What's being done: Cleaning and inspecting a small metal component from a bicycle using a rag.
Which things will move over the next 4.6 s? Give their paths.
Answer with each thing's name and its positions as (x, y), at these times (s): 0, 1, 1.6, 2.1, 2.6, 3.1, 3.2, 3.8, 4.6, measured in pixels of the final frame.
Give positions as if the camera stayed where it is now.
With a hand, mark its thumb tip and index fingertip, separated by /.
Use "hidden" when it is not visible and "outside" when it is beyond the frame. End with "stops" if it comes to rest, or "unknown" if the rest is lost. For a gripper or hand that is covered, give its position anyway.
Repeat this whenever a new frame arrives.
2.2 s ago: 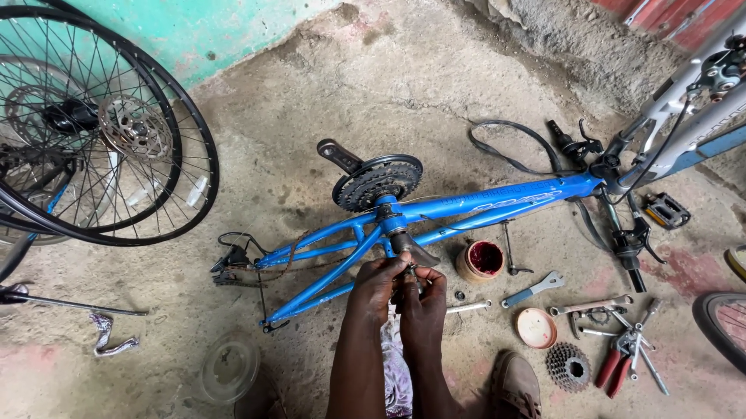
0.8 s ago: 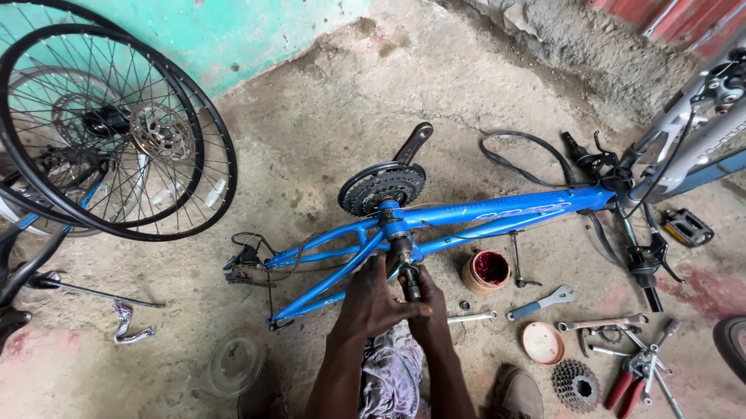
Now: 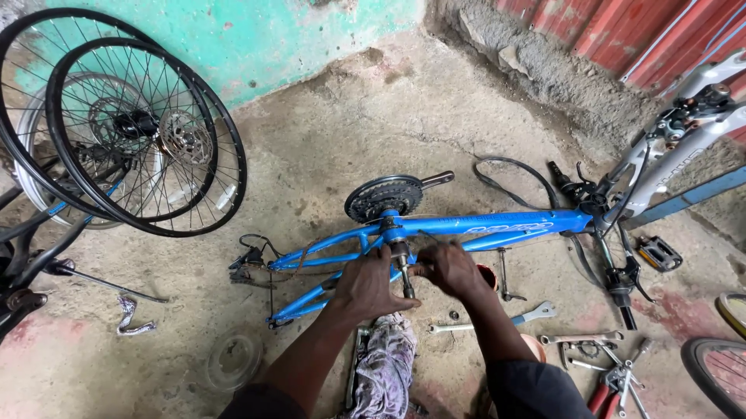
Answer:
socket wrench with dark handle: (408, 279) (413, 275) (415, 276) (414, 281) (419, 281) (415, 283) (412, 282) (416, 280) (424, 282)
left hand: (414, 301)/(383, 251) (418, 297)/(388, 248) (416, 299)/(386, 258) (416, 302)/(386, 258) (420, 303)/(386, 264) (426, 307)/(389, 281) (425, 309)/(385, 280) (417, 307)/(387, 264) (430, 305)/(396, 255)
right hand: (410, 268)/(421, 268) (422, 275)/(429, 271) (414, 262)/(422, 266) (414, 270)/(408, 280) (425, 272)/(419, 281) (418, 263)/(427, 269) (417, 265)/(431, 264) (416, 268)/(425, 271) (422, 271)/(411, 282)

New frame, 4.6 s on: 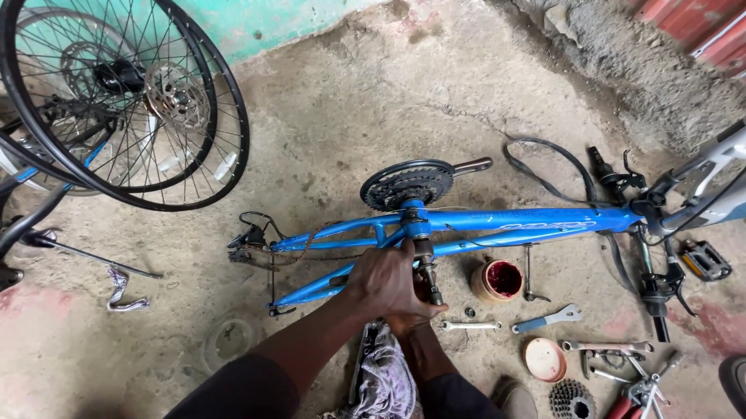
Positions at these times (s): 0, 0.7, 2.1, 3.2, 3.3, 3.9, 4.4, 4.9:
dark crank arm: (343, 279) (342, 272) (388, 266) (395, 266) (395, 266) (397, 262) (396, 267) (397, 269)
left hand: (437, 313)/(403, 253) (431, 307)/(393, 267) (383, 284)/(367, 266) (376, 248)/(369, 268) (375, 246)/(368, 268) (388, 266)/(371, 260) (391, 279)/(370, 250) (389, 280)/(374, 259)
right hand: (429, 269)/(415, 279) (432, 255)/(445, 274) (430, 273)/(459, 267) (419, 272)/(416, 268) (423, 265)/(419, 268) (419, 274)/(391, 263) (429, 284)/(426, 289) (425, 278)/(455, 288)

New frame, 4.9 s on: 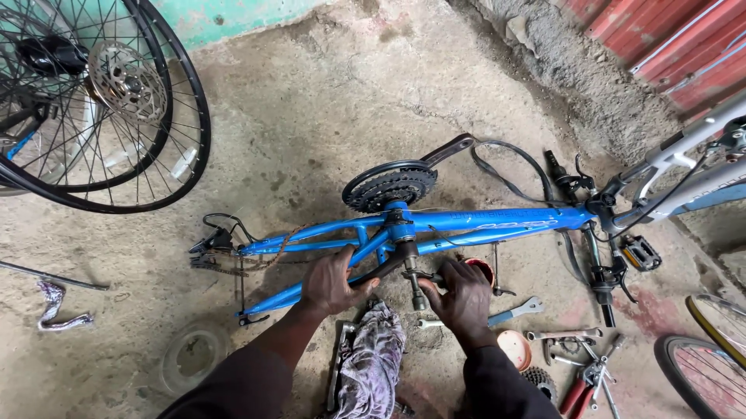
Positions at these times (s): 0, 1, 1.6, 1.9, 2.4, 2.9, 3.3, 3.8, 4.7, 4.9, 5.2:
socket wrench with dark handle: (417, 286) (417, 279) (420, 278) (414, 290) (418, 288) (418, 284) (432, 298) hidden hidden hidden hidden
left hand: (373, 281)/(356, 259) (349, 246)/(351, 268) (351, 250)/(355, 262) (353, 253)/(356, 256) (353, 256)/(354, 252) (360, 260)/(350, 251) (359, 260)/(351, 265) (364, 261)/(354, 258) (316, 215)/(329, 232) (321, 214)/(325, 235) (344, 265)/(339, 263)
right hand: (412, 278)/(441, 287) (411, 274)/(446, 263) (405, 261)/(409, 276) (395, 279)/(392, 284) (406, 278)/(387, 270) (409, 281)/(382, 264) (433, 274)/(414, 289) (399, 399)/(403, 378) (416, 398)/(436, 361) outside outside

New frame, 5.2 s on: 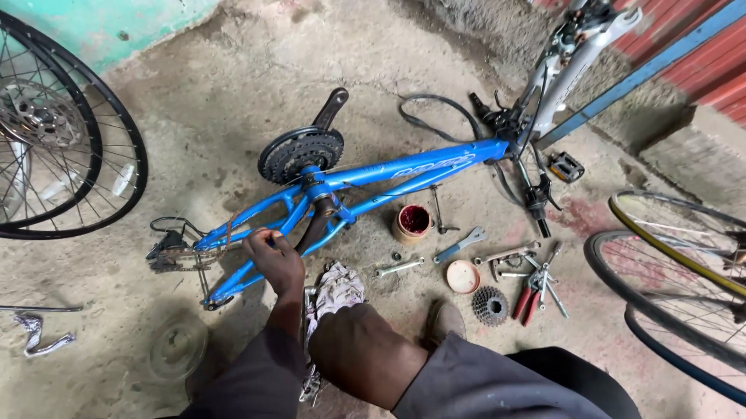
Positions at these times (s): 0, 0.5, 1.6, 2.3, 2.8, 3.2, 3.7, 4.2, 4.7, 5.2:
dark crank arm: (315, 229) (315, 229) (315, 229) (315, 229) (315, 229) (298, 242) (271, 244) (358, 212) (279, 240) (279, 242)
black chainring crankset: (301, 155) (301, 155) (301, 155) (301, 155) (301, 155) (289, 162) (284, 163) (289, 165) (287, 165) (285, 170)
stained purple-white rag: (332, 297) (332, 297) (341, 321) (313, 395) (261, 375) stops
left hand: (277, 235)/(273, 234) (263, 244)/(256, 244) (316, 312)/(303, 313) (276, 343)/(262, 348) (308, 347)/(298, 344) (293, 264)/(281, 246) (257, 255)/(244, 245) (329, 319)/(317, 315) (244, 233)/(239, 221) (242, 224)/(259, 220)
right hand: (332, 342)/(340, 346) (439, 213)/(438, 210) (416, 199)/(424, 188) (403, 208)/(395, 200) (405, 211)/(405, 197) (400, 219)/(410, 206) (396, 217)/(403, 204) (397, 225)/(407, 212) stops

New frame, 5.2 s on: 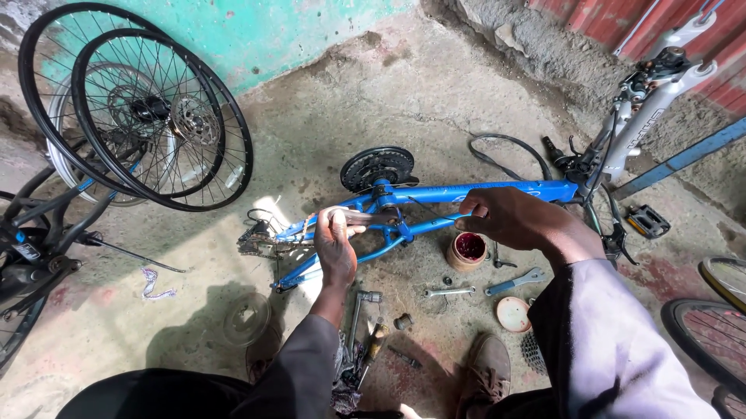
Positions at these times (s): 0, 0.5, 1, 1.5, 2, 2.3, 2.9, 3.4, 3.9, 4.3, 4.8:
dark crank arm: (366, 219) (362, 217) (421, 215) (423, 237) stops
small cylindrical metal component: (403, 321) (403, 321) (403, 321) (401, 277) (399, 217) (368, 223) (364, 221) (361, 206) (363, 205) (314, 165) (334, 179)
left hand: (335, 211)/(347, 212) (335, 211)/(346, 211) (384, 334)/(385, 336) (413, 321)/(412, 321) (397, 231)/(405, 205) (372, 233)/(365, 204) (382, 227)/(375, 194) (369, 219)/(363, 187) (359, 218)/(349, 181) (328, 180)/(305, 166) (319, 165)/(329, 147)
right hand: (464, 225)/(468, 217) (460, 225)/(463, 218) (455, 226)/(466, 220) (463, 228)/(471, 222) (427, 228)/(421, 212) (371, 255)/(376, 208) (387, 197)/(358, 196) (393, 202)/(376, 186) (380, 224)/(383, 184) (426, 168)/(433, 138) (425, 170)/(423, 170)

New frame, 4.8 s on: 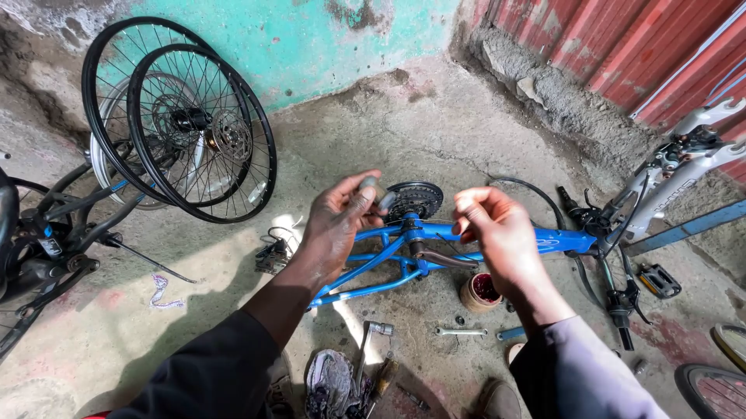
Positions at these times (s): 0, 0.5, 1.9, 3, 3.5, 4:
small cylindrical metal component: (382, 200) (406, 218) (405, 226) (413, 241) (433, 224) (421, 216)
left hand: (369, 188)/(376, 173) (390, 209)/(404, 201) (403, 226)/(415, 212) (412, 233)/(408, 212) (414, 224)/(426, 216) (412, 218)/(416, 200)
right hand: (460, 200)/(457, 200) (414, 237)/(418, 235) (416, 237)/(421, 226) (403, 264)/(401, 227) (418, 235)/(430, 217) (415, 241)/(424, 204)

